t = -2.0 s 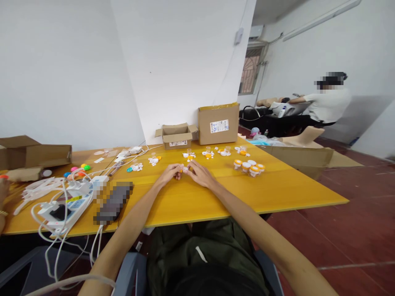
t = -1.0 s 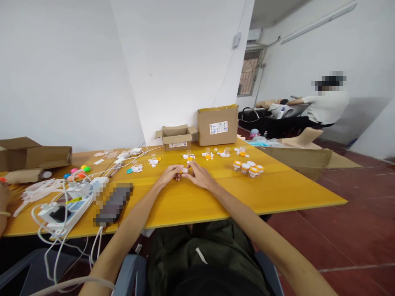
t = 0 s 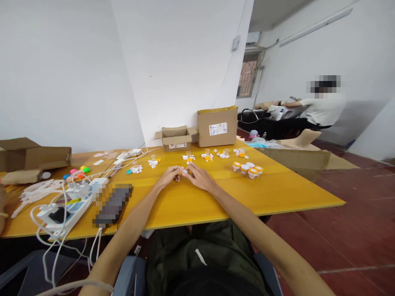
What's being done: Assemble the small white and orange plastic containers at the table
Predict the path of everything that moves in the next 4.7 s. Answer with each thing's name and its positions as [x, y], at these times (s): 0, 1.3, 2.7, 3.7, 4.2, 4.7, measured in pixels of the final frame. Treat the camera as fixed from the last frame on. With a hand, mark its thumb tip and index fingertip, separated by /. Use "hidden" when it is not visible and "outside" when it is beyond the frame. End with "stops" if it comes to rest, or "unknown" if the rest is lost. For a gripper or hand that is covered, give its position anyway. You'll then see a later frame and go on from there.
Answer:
white and orange plastic container: [184, 173] [220, 171] hidden hidden [239, 174] [239, 174]
round orange plastic lid: [159, 160] [159, 160] hidden [163, 165] [166, 170] [166, 173]
left hand: [185, 168]/[181, 175] [186, 173]/[184, 173] [166, 161]/[158, 158] [163, 164]/[161, 162] [165, 170]/[165, 167] [165, 176]/[169, 173]
right hand: [183, 174]/[185, 174] [217, 176]/[214, 171] [232, 178]/[227, 164] [230, 180]/[222, 168] [198, 182]/[188, 175] [166, 165]/[163, 158]

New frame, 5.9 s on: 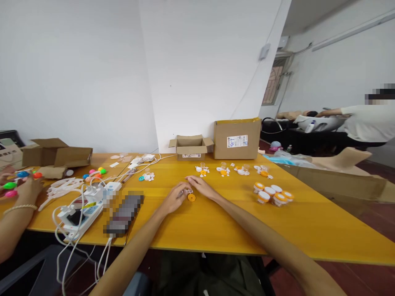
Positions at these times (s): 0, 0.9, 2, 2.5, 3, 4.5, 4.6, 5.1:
small clear plastic cup: hidden [196, 193] [195, 187] [197, 187] [197, 185] [193, 184] stops
left hand: [189, 192]/[193, 192] [187, 195]/[191, 194] [189, 191]/[187, 187] [182, 187]/[181, 186] [184, 189]/[183, 183] [184, 190]/[186, 192] stops
right hand: [186, 180]/[182, 181] [191, 195]/[187, 183] [196, 188]/[193, 179] [198, 188]/[195, 180] [194, 188]/[190, 184] [194, 197]/[192, 194] stops

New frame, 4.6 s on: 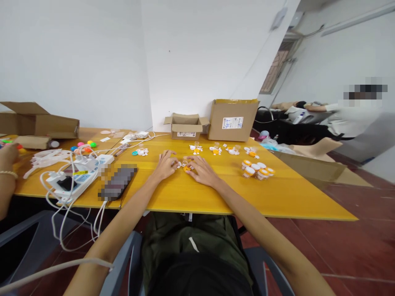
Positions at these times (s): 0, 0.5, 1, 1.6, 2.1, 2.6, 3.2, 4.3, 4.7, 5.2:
bunch of small white plastic parts: [181, 164] [181, 165] [181, 166] [182, 166] [173, 164] [175, 164] [180, 164] [171, 163] [170, 162] [175, 162]
left hand: [177, 164]/[179, 167] [177, 164]/[180, 167] [180, 166]/[181, 170] [181, 164]/[181, 168] [172, 153]/[173, 157] [172, 155]/[173, 160] [173, 168]/[176, 168] [173, 157]/[172, 158] [168, 152]/[167, 153] [179, 163]/[180, 164]
right hand: [186, 171]/[184, 170] [187, 169]/[184, 169] [186, 170]/[186, 168] [186, 169]/[187, 170] [182, 166]/[182, 166] [180, 171]/[180, 170] [182, 171]/[181, 169] [175, 174]/[174, 173] [171, 170]/[171, 173] [186, 174]/[184, 177]

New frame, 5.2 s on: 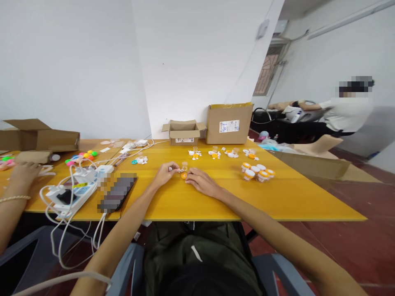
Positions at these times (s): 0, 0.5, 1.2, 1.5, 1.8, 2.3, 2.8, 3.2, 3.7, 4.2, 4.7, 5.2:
left hand: [178, 169]/[179, 171] [181, 173]/[183, 174] [182, 174]/[183, 176] [182, 173]/[182, 176] [181, 174]/[183, 176] [180, 173]/[181, 176] [180, 174]/[181, 177] [179, 174]/[182, 175] [183, 176]/[184, 173] [185, 179]/[185, 177] stops

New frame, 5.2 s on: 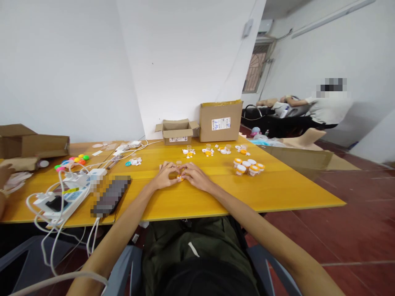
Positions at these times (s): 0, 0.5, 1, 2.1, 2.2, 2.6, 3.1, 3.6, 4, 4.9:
left hand: [182, 180]/[181, 177] [181, 180]/[181, 177] [181, 180]/[181, 177] [181, 180]/[181, 176] [181, 179]/[181, 176] [181, 179]/[182, 175] [165, 169]/[172, 168] [165, 171]/[169, 173] [165, 172]/[168, 175] [174, 172]/[177, 175]

